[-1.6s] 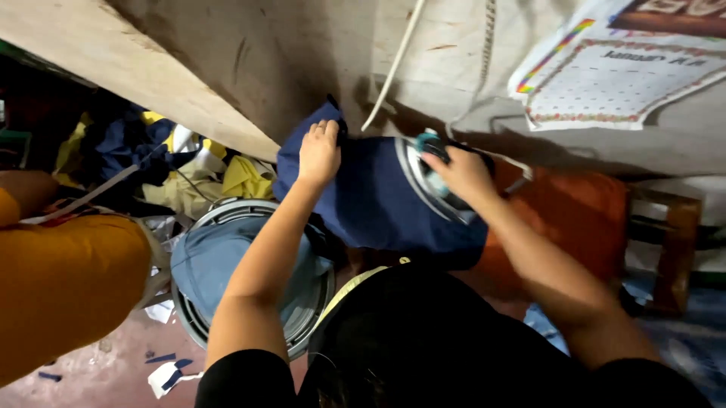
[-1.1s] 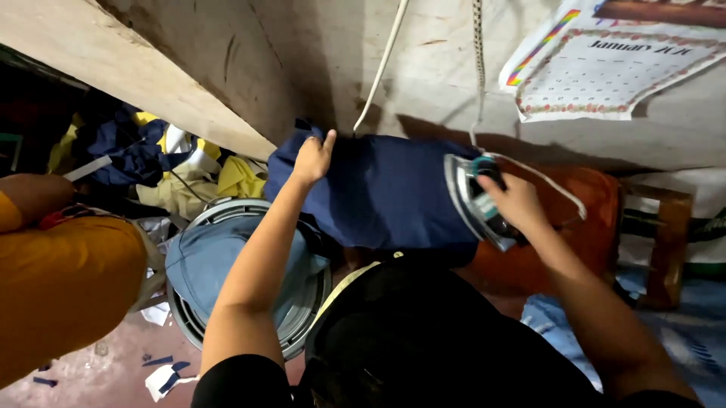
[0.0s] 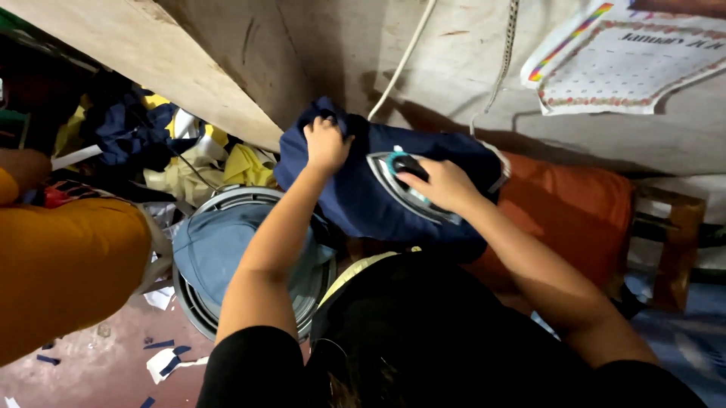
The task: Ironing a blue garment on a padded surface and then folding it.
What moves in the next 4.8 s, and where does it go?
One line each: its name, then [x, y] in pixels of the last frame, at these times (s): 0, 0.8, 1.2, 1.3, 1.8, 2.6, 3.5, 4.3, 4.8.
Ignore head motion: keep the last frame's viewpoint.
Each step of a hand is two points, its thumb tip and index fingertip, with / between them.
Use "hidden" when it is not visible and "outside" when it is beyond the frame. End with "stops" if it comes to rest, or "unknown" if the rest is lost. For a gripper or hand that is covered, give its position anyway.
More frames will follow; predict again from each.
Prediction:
silver and teal clothes iron: [413, 185] [345, 186] [498, 220] [467, 211] [325, 177] [372, 183] [494, 166] [467, 174] [494, 162]
navy blue garment: [383, 187] [394, 181] [400, 181] [398, 182] [391, 193] [392, 185] stops
left hand: [351, 139]/[341, 133] [285, 159]/[289, 161] [279, 168]/[292, 180] [285, 172]/[286, 177] [276, 178]/[279, 185] [296, 158]/[293, 146] [317, 151]/[291, 136] stops
right hand: [401, 175]/[420, 179] [333, 180]/[354, 175] [502, 209]/[519, 218] [474, 203]/[481, 203] [305, 160]/[332, 161] [360, 167]/[378, 168] [493, 136]/[504, 155] [463, 146]/[476, 164] [500, 133]/[508, 151]

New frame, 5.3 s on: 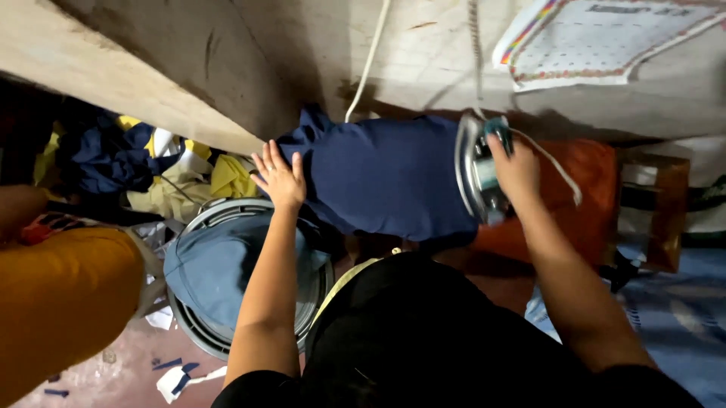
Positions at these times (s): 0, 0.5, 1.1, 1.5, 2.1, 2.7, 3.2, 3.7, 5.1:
silver and teal clothes iron: [485, 168] [436, 218] [480, 189] [657, 229] [657, 220] [663, 227] [663, 227] [658, 217] [330, 180]
left hand: [296, 154]/[271, 142] [295, 157]/[268, 145] [293, 156]/[267, 144] [258, 182]/[250, 186] [265, 201]/[263, 210] [239, 167]/[238, 169] [263, 140]/[253, 133] [279, 168]/[262, 154] [257, 164]/[255, 172]
right hand: [491, 137]/[500, 154] [427, 221]/[449, 218] [477, 167]/[492, 176] [646, 190]/[665, 212] [661, 190]/[670, 206] [474, 191]/[482, 196] [494, 176]/[504, 182] [651, 210]/[685, 208] [319, 172]/[340, 165]

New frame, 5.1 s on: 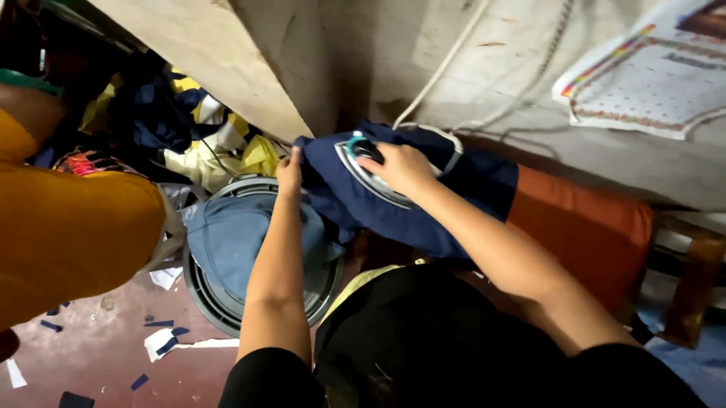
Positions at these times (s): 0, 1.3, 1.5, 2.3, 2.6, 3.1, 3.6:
silver and teal clothes iron: [374, 169] [478, 205] [401, 174] [468, 184] [487, 233] [469, 219] [487, 195]
left hand: [297, 147]/[292, 154] [295, 140]/[289, 145] [313, 140]/[302, 129] [345, 150]/[329, 131] [345, 151]/[329, 134] [341, 181]/[319, 169] [462, 253]/[457, 246]
right hand: [363, 161]/[382, 159] [489, 190]/[499, 198] [402, 164]/[416, 162] [455, 171]/[469, 174] [473, 238]/[497, 236] [449, 217]/[473, 215] [462, 177]/[478, 180]

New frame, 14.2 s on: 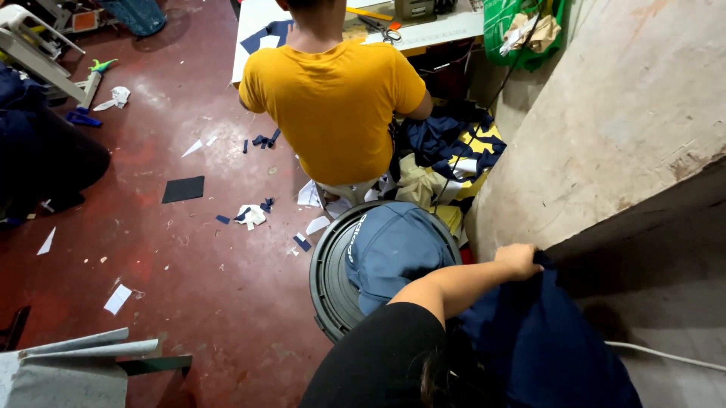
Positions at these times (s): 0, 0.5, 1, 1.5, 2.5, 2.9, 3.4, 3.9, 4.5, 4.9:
silver and teal clothes iron: hidden hidden hidden outside outside outside outside outside outside [575, 360]
navy blue garment: [544, 346] [567, 364] [567, 364] outside outside outside [560, 407] [560, 407] [560, 407] [551, 390]
left hand: [542, 270]/[535, 256] [549, 358]/[559, 315] [542, 328]/[545, 289] [478, 311]/[461, 321] [471, 303]/[465, 301] [464, 312]/[450, 293] [525, 308]/[532, 282] [551, 364]/[555, 319] [554, 371]/[563, 340] [500, 270]/[491, 258]

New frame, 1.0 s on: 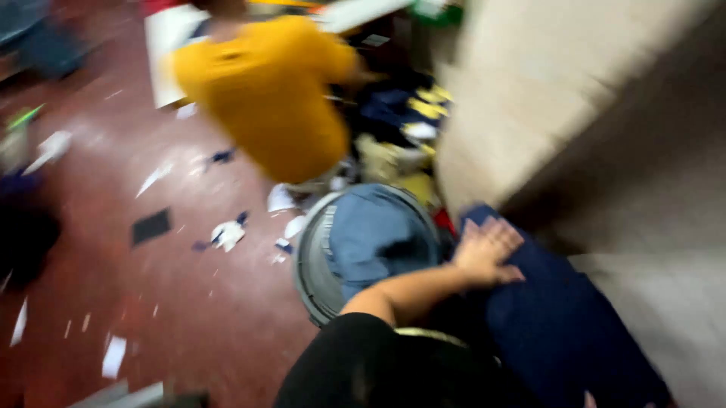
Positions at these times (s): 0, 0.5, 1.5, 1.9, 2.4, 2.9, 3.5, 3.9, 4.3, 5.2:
silver and teal clothes iron: hidden outside outside outside outside outside outside [548, 301] [565, 347] [504, 269]
navy blue garment: [550, 323] [583, 345] [562, 352] [562, 352] [547, 347] [547, 347] [547, 347] [539, 333] [526, 339] [538, 333]
left hand: [519, 276]/[517, 238] [459, 274]/[447, 287] [452, 268]/[446, 266] [447, 278]/[430, 262] [501, 261]/[504, 234] [533, 309]/[530, 266] [536, 315]/[541, 284] [473, 229]/[464, 220] [460, 242]/[454, 245] [448, 232]/[445, 236]

